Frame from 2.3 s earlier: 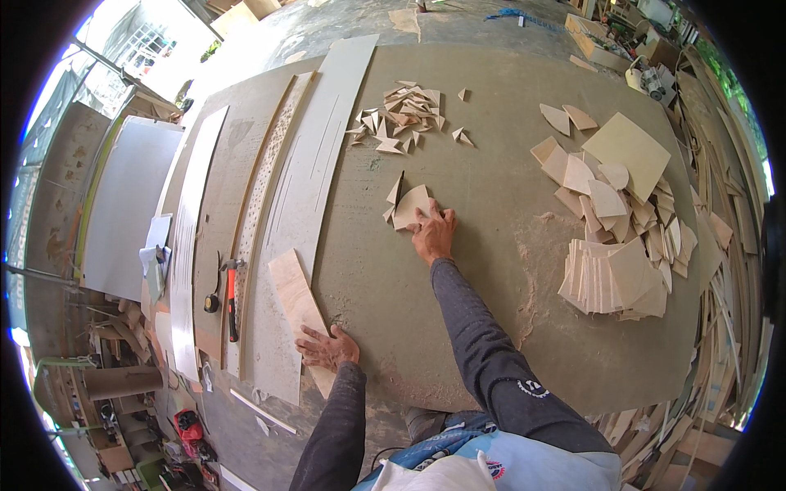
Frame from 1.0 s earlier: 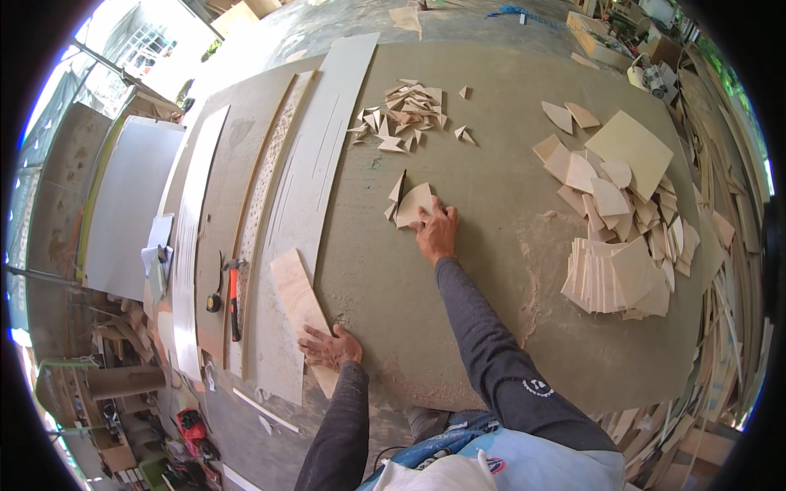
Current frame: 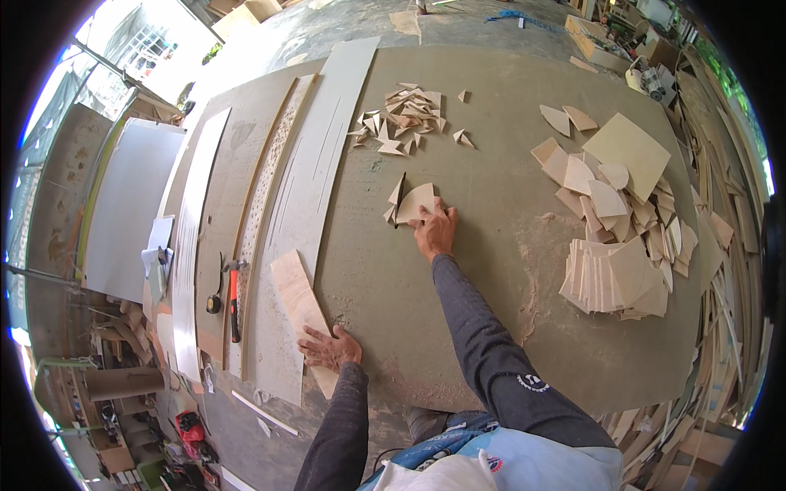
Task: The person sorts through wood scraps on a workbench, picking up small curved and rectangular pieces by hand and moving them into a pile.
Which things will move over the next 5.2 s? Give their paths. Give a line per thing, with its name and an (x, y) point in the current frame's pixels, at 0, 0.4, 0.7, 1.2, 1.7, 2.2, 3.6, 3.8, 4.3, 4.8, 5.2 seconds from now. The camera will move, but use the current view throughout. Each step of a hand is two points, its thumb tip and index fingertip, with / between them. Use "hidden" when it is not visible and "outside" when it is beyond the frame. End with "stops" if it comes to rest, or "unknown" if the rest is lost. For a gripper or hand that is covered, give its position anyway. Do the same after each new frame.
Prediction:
fan-shaped plywood piece: (418, 204) (421, 203) (437, 189) (441, 196) (424, 210) (416, 210) (416, 208) (416, 207) (418, 205) (444, 253) (489, 318)
long rectangular plywood board: hidden (303, 316) (306, 315) (305, 316) (302, 315) (301, 315) (302, 316) (301, 314) (303, 316) (305, 315) (331, 321)
right hand: (413, 222)/(421, 209) (413, 218)/(424, 207) (427, 208)/(439, 197) (444, 221)/(449, 191) (428, 233)/(428, 203) (422, 233)/(421, 203) (421, 229)/(422, 202) (422, 228)/(422, 202) (420, 224)/(424, 199) (440, 271)/(460, 247) (479, 341)/(501, 315)

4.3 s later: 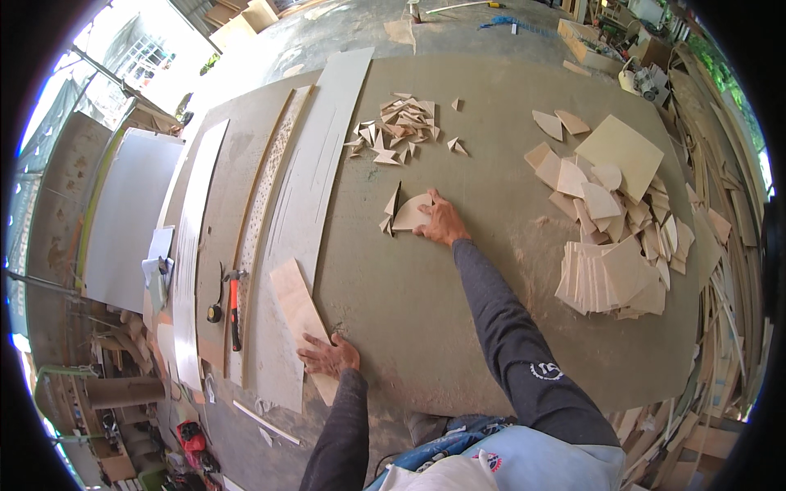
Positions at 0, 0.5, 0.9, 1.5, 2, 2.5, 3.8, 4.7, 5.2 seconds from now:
fan-shaped plywood piece: (414, 214) (440, 257) (484, 317) (481, 316) (481, 314) (482, 314) (482, 314) (478, 307) (484, 226)
long rectangular plywood board: (302, 324) (305, 324) (330, 328) (344, 299) (342, 253) (357, 183) (342, 151) (337, 136) (265, 275)
narrow triangular wood offcut: (391, 204) (391, 204) (391, 204) (391, 204) (399, 177) hidden hidden hidden hidden
small triangular wood offcut: (383, 225) (383, 225) (383, 225) (383, 225) (391, 191) hidden hidden hidden hidden
pile of small wood offcuts: (400, 126) (400, 126) (400, 126) (400, 126) (400, 126) (407, 123) (421, 121) (410, 120) (409, 118)
left hand: (334, 337)/(302, 337) (332, 331)/(304, 328) (350, 354)/(325, 334) (364, 316)/(343, 292) (358, 270)/(341, 245) (375, 199)/(365, 178) (351, 169)/(347, 161) (352, 155)/(345, 146) (268, 291)/(264, 280)
right hand: (416, 232)/(420, 207) (437, 278)/(456, 253) (477, 345)/(498, 319) (475, 341)/(497, 316) (474, 339)/(497, 315) (474, 340)/(499, 316) (474, 338)/(499, 316) (479, 334)/(504, 312) (482, 258)/(510, 228)

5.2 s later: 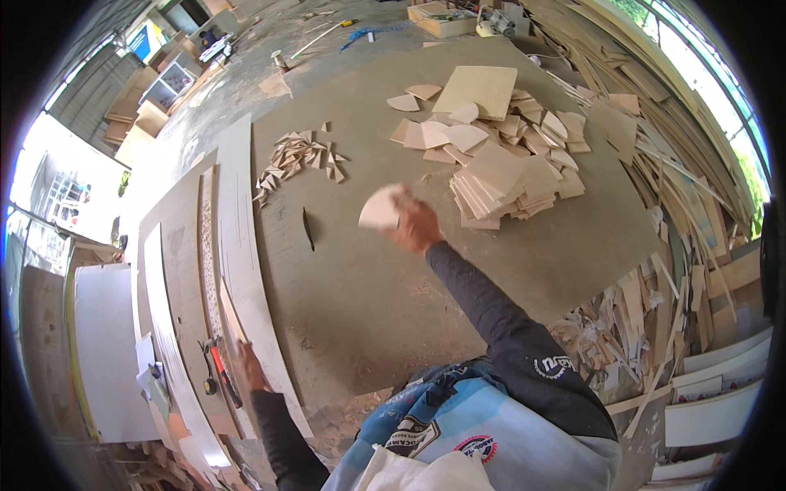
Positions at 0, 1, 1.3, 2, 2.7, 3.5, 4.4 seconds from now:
fan-shaped plywood piece: (383, 209) (460, 144) stops
long rectangular plywood board: (237, 331) (300, 369) (304, 367) (307, 371) stops
square plywood piece: (496, 169) (495, 167) (493, 161) (391, 270) (381, 279) (357, 266) (339, 255)
left hand: (244, 342)/(239, 337) (324, 369)/(301, 379) (328, 369)/(304, 380) (335, 371)/(308, 382) stops
right hand: (387, 231)/(398, 197) (493, 178)/(502, 136) (489, 182)/(491, 136) (377, 266)/(409, 264) (400, 287)/(384, 259) (371, 282)/(362, 252) (357, 267)/(347, 242)

